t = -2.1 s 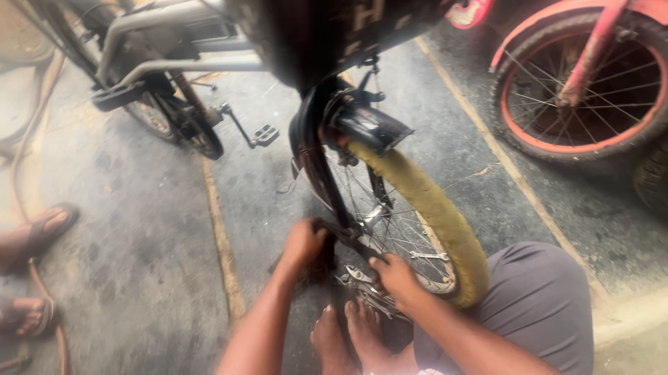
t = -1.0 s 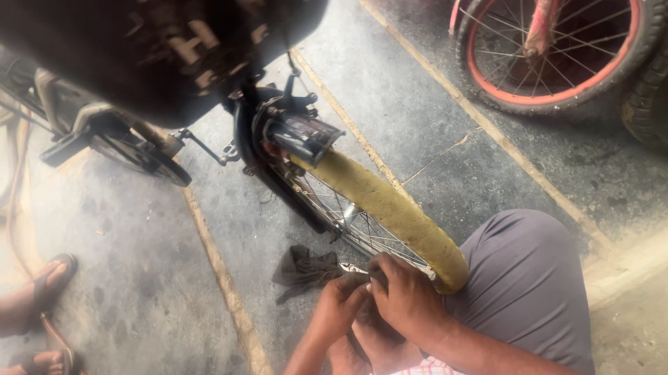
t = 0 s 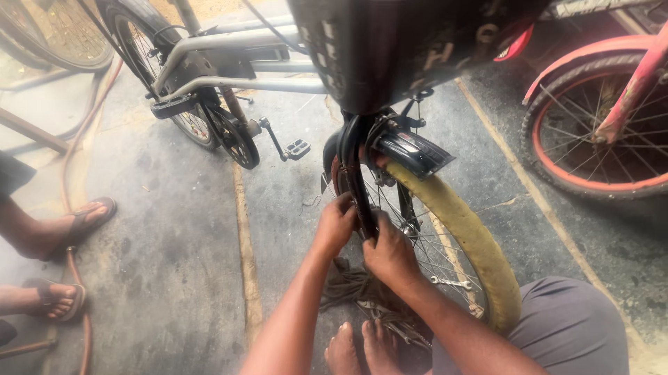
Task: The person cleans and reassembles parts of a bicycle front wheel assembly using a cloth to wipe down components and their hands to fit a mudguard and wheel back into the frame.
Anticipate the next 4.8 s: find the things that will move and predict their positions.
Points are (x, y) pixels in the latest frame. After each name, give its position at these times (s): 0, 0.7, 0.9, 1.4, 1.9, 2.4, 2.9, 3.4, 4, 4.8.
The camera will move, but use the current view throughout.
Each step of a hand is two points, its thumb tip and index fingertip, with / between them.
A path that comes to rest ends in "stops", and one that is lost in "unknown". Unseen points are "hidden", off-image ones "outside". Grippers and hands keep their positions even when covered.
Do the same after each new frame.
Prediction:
dark cleaning cloth: (353, 273) (375, 263) (375, 262) (388, 261) (374, 278) (377, 303) (361, 288) (367, 305) (366, 275) (381, 298)
left hand: (356, 205)/(361, 199) (343, 205)/(338, 202) (347, 214)/(348, 208) (367, 236)/(359, 225) (365, 261)/(368, 250) (367, 278)/(365, 280) (352, 279)/(354, 270) (360, 296)/(358, 291) (359, 248)/(360, 248) (395, 314)/(384, 290)
right hand: (369, 238)/(373, 214) (380, 283)/(398, 268) (371, 277)/(396, 272) (400, 275)/(414, 265) (398, 277)/(394, 264) (399, 316)/(394, 297) (379, 328)/(385, 308) (396, 288)/(397, 296) (404, 265)/(397, 260) (421, 304)/(422, 301)

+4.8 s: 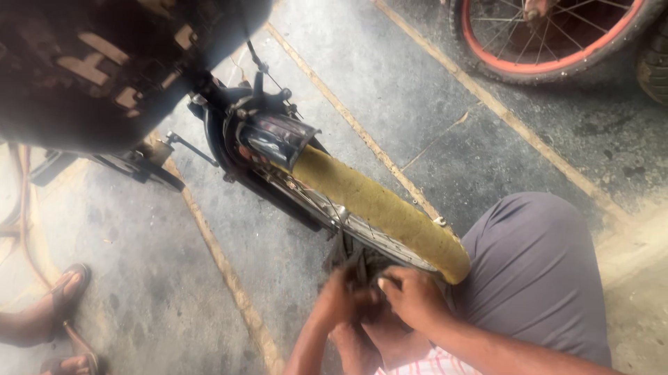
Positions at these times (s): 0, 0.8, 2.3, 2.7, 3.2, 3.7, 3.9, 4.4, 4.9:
left hand: (369, 284)/(356, 261) (336, 234)/(335, 221) (335, 240)/(336, 243) (334, 231)/(331, 224) (335, 231)/(330, 223) (247, 233)/(258, 233) (259, 245)/(261, 249) (225, 288)/(220, 270) (341, 263)/(344, 253)
right hand: (382, 272)/(386, 268) (373, 289)/(374, 285) (364, 300)/(377, 305) (366, 299)/(377, 303) (364, 300)/(379, 310) (382, 304)/(384, 303) (383, 304)/(381, 299) (367, 315)/(372, 307) (327, 255)/(334, 246)

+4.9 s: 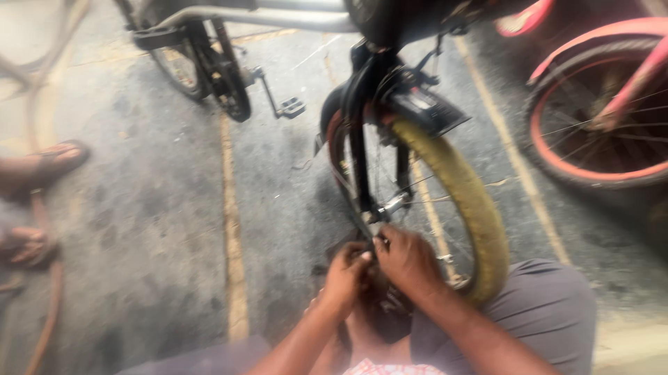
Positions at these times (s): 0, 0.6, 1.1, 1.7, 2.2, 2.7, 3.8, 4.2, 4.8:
dark cleaning cloth: (365, 260) (355, 248) (349, 237) (361, 251) (357, 252) (357, 247) (357, 246) (357, 248) (361, 244)
left hand: (367, 255)/(368, 248) (339, 198)/(331, 187) (335, 162)/(349, 169) (352, 218)/(347, 199) (356, 232)/(356, 233) (356, 233)/(354, 235) (355, 222)/(350, 222) (354, 240)/(353, 235) (352, 225)/(351, 222)
right hand: (373, 239)/(380, 235) (373, 296)/(375, 289) (373, 222)/(380, 196) (394, 253)/(396, 248) (374, 249)/(375, 249) (371, 256)/(371, 256) stops

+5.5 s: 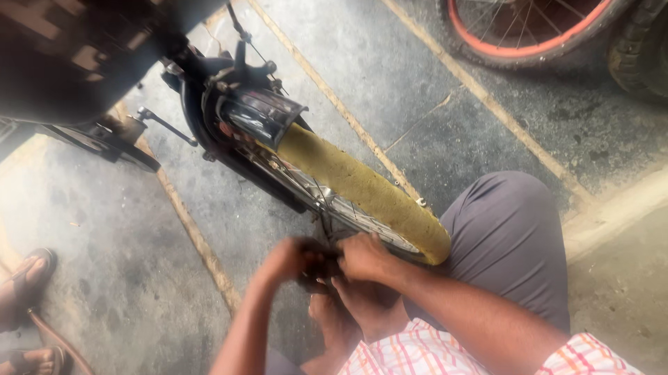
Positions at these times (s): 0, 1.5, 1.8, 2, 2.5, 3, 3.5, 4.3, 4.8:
dark cleaning cloth: (322, 266) (357, 261) (357, 261) (357, 261) (357, 261) (342, 273) (340, 268) outside (294, 340)
bicycle front wheel assembly with yellow tyre: (339, 187) (339, 187) (339, 187) (339, 187) (339, 187) (339, 187) (339, 187) (279, 209) (270, 216)
left hand: (308, 258)/(321, 254) (325, 214)/(303, 210) (332, 218)/(311, 212) (328, 221)/(312, 216) (255, 275)/(255, 274) (195, 291)/(174, 278) (199, 274)/(195, 266) (245, 243)/(219, 209) (247, 234)/(220, 212)
right hand: (344, 264)/(342, 252) (367, 289)/(366, 282) (365, 294)/(364, 289) (367, 294)/(364, 288) (377, 294)/(373, 290) (468, 298)/(453, 277) (464, 279)/(447, 260) outside (355, 278)/(354, 269)

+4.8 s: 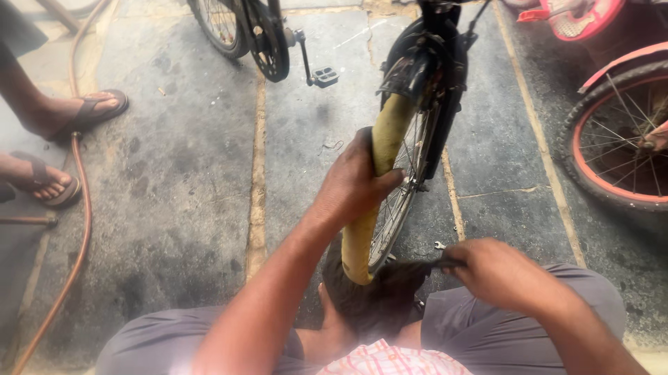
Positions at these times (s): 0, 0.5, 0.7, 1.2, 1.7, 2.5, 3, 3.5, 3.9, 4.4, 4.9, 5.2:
dark cleaning cloth: (382, 292) (328, 272) (324, 269) (344, 248) (367, 250) (358, 247) (361, 246) (364, 246) (441, 237) (414, 216) (420, 192) (416, 205)
bicycle front wheel assembly with yellow tyre: (388, 179) (386, 176) (386, 176) (386, 176) (386, 176) (386, 176) (386, 176) (386, 176) (391, 179) (375, 170) (374, 182) (374, 182)
left hand: (397, 179)/(377, 149) (422, 302)/(404, 279) (412, 307)/(406, 299) (354, 237)/(342, 223) (355, 241)/(343, 225) (353, 243)/(342, 230) (356, 245)/(342, 231) (350, 250)/(339, 238) (428, 248)/(441, 237) (430, 157)/(421, 129) (425, 218)/(405, 174) (408, 215)/(403, 192)
right hand: (449, 272)/(444, 265) (424, 247)/(424, 248) (419, 202)/(424, 193) (415, 190)/(419, 192) (396, 256)/(395, 247) (414, 196)/(416, 192) (416, 201)/(417, 201) (468, 259)/(469, 251) (465, 228)/(473, 226) (450, 145)/(443, 124) (427, 138)/(423, 143) (433, 153)/(426, 152)

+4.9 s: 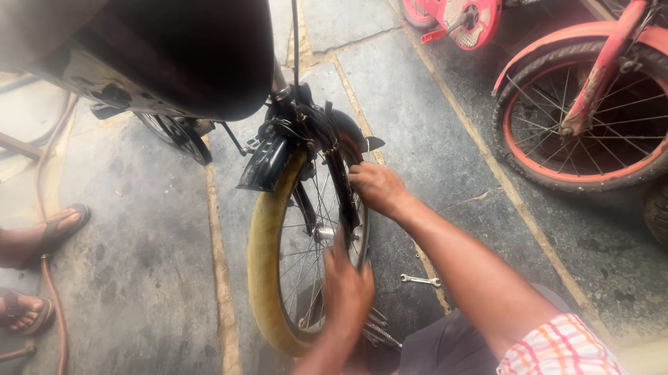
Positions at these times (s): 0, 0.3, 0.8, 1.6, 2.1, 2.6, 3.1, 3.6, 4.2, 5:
dark cleaning cloth: (350, 245) (350, 257) (351, 255) (359, 268) (361, 274) (374, 296) (366, 257) (380, 331) (368, 359) outside
left hand: (364, 268)/(335, 228) (346, 269)/(338, 245) (358, 269)/(338, 256) (364, 288)/(361, 277) (374, 295)/(371, 291) (352, 309)/(361, 292) (350, 263)/(352, 249) (365, 372)/(371, 368) (356, 374)/(363, 367) (260, 361)/(264, 340)
right hand: (358, 183)/(356, 189) (369, 196)/(364, 195) (369, 246)/(363, 242) (364, 245)/(364, 247) (369, 255)/(368, 253) (391, 284)/(384, 282) (368, 204)/(366, 204) (379, 294)/(380, 290) (339, 248)/(345, 243) (607, 200)/(598, 209)

